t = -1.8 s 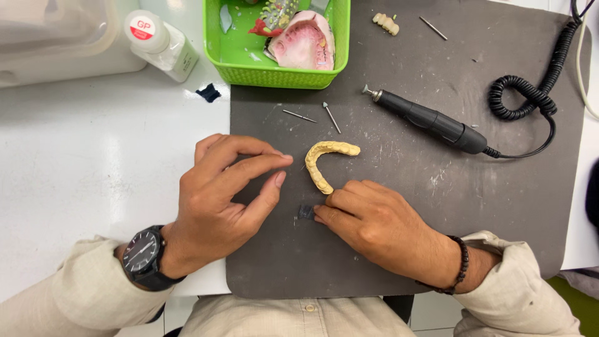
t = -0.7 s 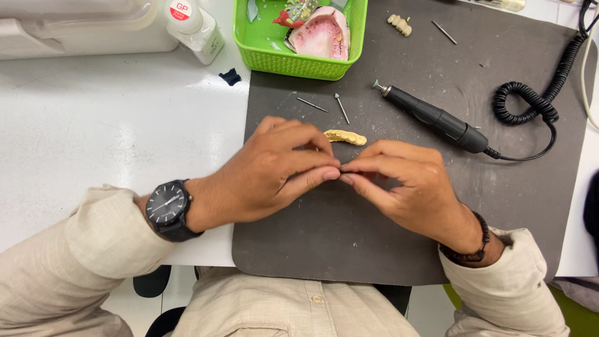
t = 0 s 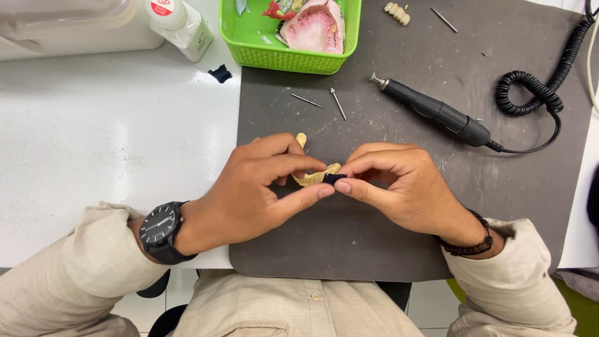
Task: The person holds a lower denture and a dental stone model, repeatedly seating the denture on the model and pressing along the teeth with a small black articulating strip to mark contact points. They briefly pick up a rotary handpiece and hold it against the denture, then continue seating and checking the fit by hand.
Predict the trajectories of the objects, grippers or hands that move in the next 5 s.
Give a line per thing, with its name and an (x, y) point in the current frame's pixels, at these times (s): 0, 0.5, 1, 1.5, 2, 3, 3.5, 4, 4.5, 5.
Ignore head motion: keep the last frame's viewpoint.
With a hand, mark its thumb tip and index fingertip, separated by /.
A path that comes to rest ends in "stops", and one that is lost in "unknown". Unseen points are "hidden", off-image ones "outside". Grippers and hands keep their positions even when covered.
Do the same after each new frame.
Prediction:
small black articulating strip: (334, 178) (334, 176) (331, 159) (321, 165) (321, 169) stops
left hand: (323, 199)/(319, 174) (322, 183)/(322, 175) (316, 196)/(307, 167) (318, 194)/(309, 155) (308, 173)/(322, 139) (313, 173)/(329, 139) (310, 170)/(327, 141) (312, 175)/(328, 144) stops
right hand: (341, 188)/(337, 180) (348, 181)/(344, 152) (345, 162)/(349, 148) (334, 169)/(337, 157) (332, 176)/(336, 157) (330, 174)/(335, 160) (328, 173)/(332, 158) (330, 172)/(335, 159) stops

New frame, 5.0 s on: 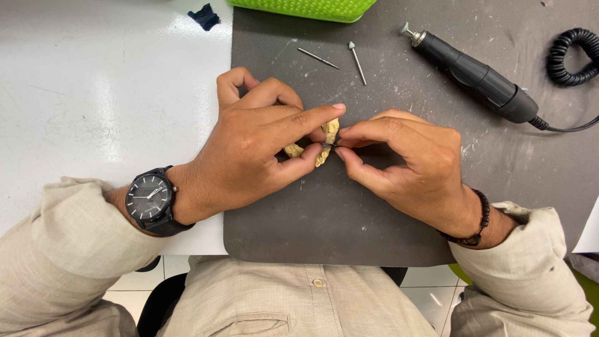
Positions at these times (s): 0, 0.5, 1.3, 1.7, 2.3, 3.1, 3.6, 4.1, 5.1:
small black articulating strip: (329, 145) (329, 143) (330, 146) (333, 146) (333, 143) (337, 138) (348, 145) (354, 141) (330, 150)
left hand: (320, 146)/(342, 112) (316, 144)/(336, 111) (320, 150)/(339, 117) (320, 148)/(337, 119) (320, 150)/(342, 109) (327, 142)/(331, 78) (332, 156)/(345, 101) (318, 153)/(338, 99) (317, 156)/(336, 115)
right hand: (342, 147)/(348, 132) (340, 147)/(346, 130) (341, 146)/(346, 129) (343, 149)/(350, 131) (343, 150)/(353, 133) (360, 146)/(351, 144) (365, 149)/(365, 139) (362, 143)/(367, 131) (343, 155)/(347, 142)

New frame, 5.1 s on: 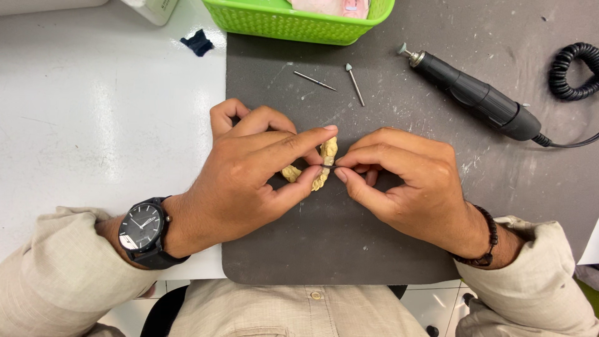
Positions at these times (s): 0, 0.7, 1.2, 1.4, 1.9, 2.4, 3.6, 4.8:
yellow horseshoe-shaped dental model: (316, 174) (317, 173) (318, 174) (318, 174) (318, 174) (318, 173) (291, 133) (309, 139)
small black articulating strip: (328, 167) (328, 165) (329, 165) (330, 166) (334, 167) (333, 165) (386, 117) hidden
left hand: (316, 173)/(334, 133) (321, 173)/(336, 124) (324, 171)/(340, 126) (324, 171)/(340, 126) (321, 171)/(339, 131) (322, 170)/(340, 130) (282, 154)/(320, 117) (305, 172)/(304, 159)
right hand: (342, 171)/(346, 158) (342, 168)/(345, 158) (342, 169)/(344, 157) (342, 169)/(344, 157) (344, 172)/(352, 160) (344, 170)/(349, 158) (389, 118)/(405, 99) (324, 167)/(323, 155)

